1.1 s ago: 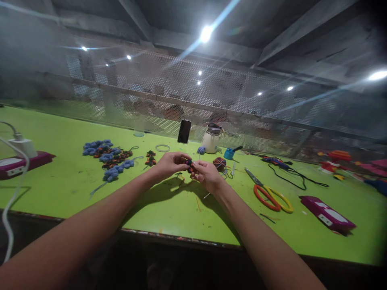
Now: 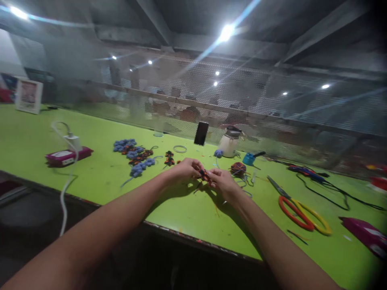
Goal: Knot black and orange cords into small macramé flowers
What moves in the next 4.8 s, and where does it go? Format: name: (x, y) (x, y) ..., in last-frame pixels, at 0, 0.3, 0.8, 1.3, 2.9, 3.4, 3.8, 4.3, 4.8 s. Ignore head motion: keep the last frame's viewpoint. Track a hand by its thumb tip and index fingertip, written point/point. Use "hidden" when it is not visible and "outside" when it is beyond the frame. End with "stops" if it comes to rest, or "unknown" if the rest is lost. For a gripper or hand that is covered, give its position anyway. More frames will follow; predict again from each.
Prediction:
black and orange yarn flower: (204, 175) (201, 176) (182, 151) (156, 149) stops
left hand: (200, 176)/(203, 172) (197, 177)/(204, 172) (186, 149)/(185, 148) (157, 136)/(153, 134) (183, 151)/(182, 150) unknown

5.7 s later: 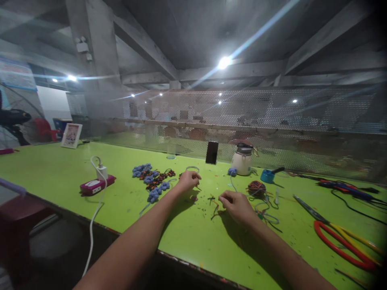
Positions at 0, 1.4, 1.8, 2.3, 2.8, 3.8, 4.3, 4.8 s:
right hand: (220, 197)/(219, 204) (221, 197)/(220, 203) (221, 197)/(220, 204) (221, 198)/(221, 204) (221, 197)/(220, 204) outside unknown

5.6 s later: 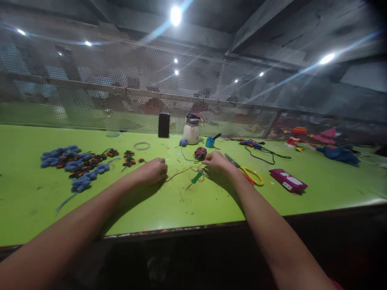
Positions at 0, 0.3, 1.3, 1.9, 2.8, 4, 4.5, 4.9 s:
black and orange yarn flower: (129, 163) (129, 163) (129, 163) (140, 147) (163, 150) (173, 159) (170, 159) (169, 161)
left hand: (168, 174)/(165, 177) (158, 153)/(157, 156) (174, 163)/(178, 164) (175, 169)/(177, 170) (154, 141)/(160, 146) (172, 158)/(170, 153) (171, 157)/(172, 155) (171, 163)/(172, 154)
right hand: (203, 161)/(207, 164) (202, 155)/(204, 159) (136, 159)/(136, 156) (139, 145)/(142, 147) (166, 150)/(166, 143) (176, 153)/(175, 158) (171, 158)/(172, 158) (174, 162)/(173, 161)

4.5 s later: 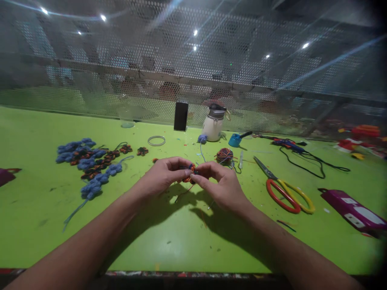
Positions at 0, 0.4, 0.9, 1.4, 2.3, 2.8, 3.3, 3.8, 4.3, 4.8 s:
black and orange yarn flower: (192, 173) (189, 174) (190, 175) (190, 178) (192, 181) (198, 184) (195, 180) (191, 168) (181, 159) (179, 160)
red and yellow scissors: (281, 185) (281, 185) (281, 185) (281, 185) (281, 185) (281, 185) (281, 185) (277, 182) (261, 216) (238, 225)
left hand: (193, 174)/(194, 169) (192, 180)/(194, 164) (192, 174)/(192, 165) (194, 182)/(197, 174) (197, 187)/(194, 183) (203, 189)/(199, 189) (199, 184)/(195, 181) (194, 171)/(189, 165) (187, 161)/(182, 159) (188, 163)/(183, 159)
right hand: (193, 176)/(194, 173) (196, 179)/(195, 177) (196, 179)/(192, 174) (195, 182)/(194, 181) (196, 182)/(196, 182) (219, 184)/(216, 180) (299, 197)/(292, 181) (281, 190)/(277, 174) (270, 236)/(249, 203) (232, 234)/(222, 224)

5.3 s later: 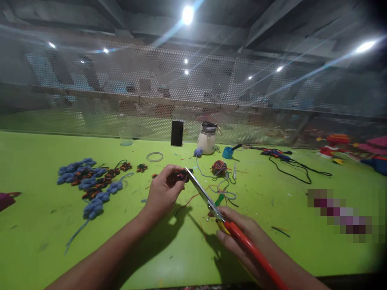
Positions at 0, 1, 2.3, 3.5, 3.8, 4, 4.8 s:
black and orange yarn flower: (181, 176) (180, 173) (189, 180) (176, 169) (176, 172) (178, 174) (190, 183)
red and yellow scissors: (227, 225) (266, 191) (273, 196) stops
short yarn scrap: hidden hidden hidden (194, 202) (196, 209) (205, 198) (263, 178)
left hand: (186, 179)/(185, 174) (184, 174)/(181, 172) (193, 184)/(190, 183) (179, 171)/(178, 169) (180, 172)/(179, 171) (183, 175)/(182, 173) (192, 191)/(190, 181)
right hand: (217, 234)/(208, 222) (264, 190)/(267, 187) (197, 180)/(201, 181) (193, 206)/(195, 211) (199, 209)/(199, 214) (211, 198)/(208, 201) (187, 183)/(189, 180)

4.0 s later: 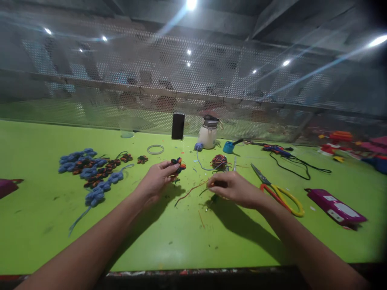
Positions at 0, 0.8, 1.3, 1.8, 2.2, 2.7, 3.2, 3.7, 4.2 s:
black and orange yarn flower: (178, 166) (191, 174) (191, 180) (196, 182) (192, 176) (188, 172) (190, 175) (134, 134) (139, 144)
short yarn scrap: (204, 190) (264, 172) stops
left hand: (183, 166)/(183, 165) (192, 182)/(191, 172) (195, 179)/(192, 180) (197, 183)/(194, 184) (193, 175)/(190, 175) (188, 171)/(189, 171) (192, 176)/(192, 175) (137, 134)/(134, 131) (140, 143)/(133, 134)
right hand: (211, 190)/(208, 193) (188, 175)/(189, 172) (194, 180)/(194, 174) (201, 169)/(201, 171) (198, 173)/(194, 181) (192, 188)/(197, 190) (192, 183)/(188, 186) (188, 193)/(195, 196) (151, 169)/(154, 168)

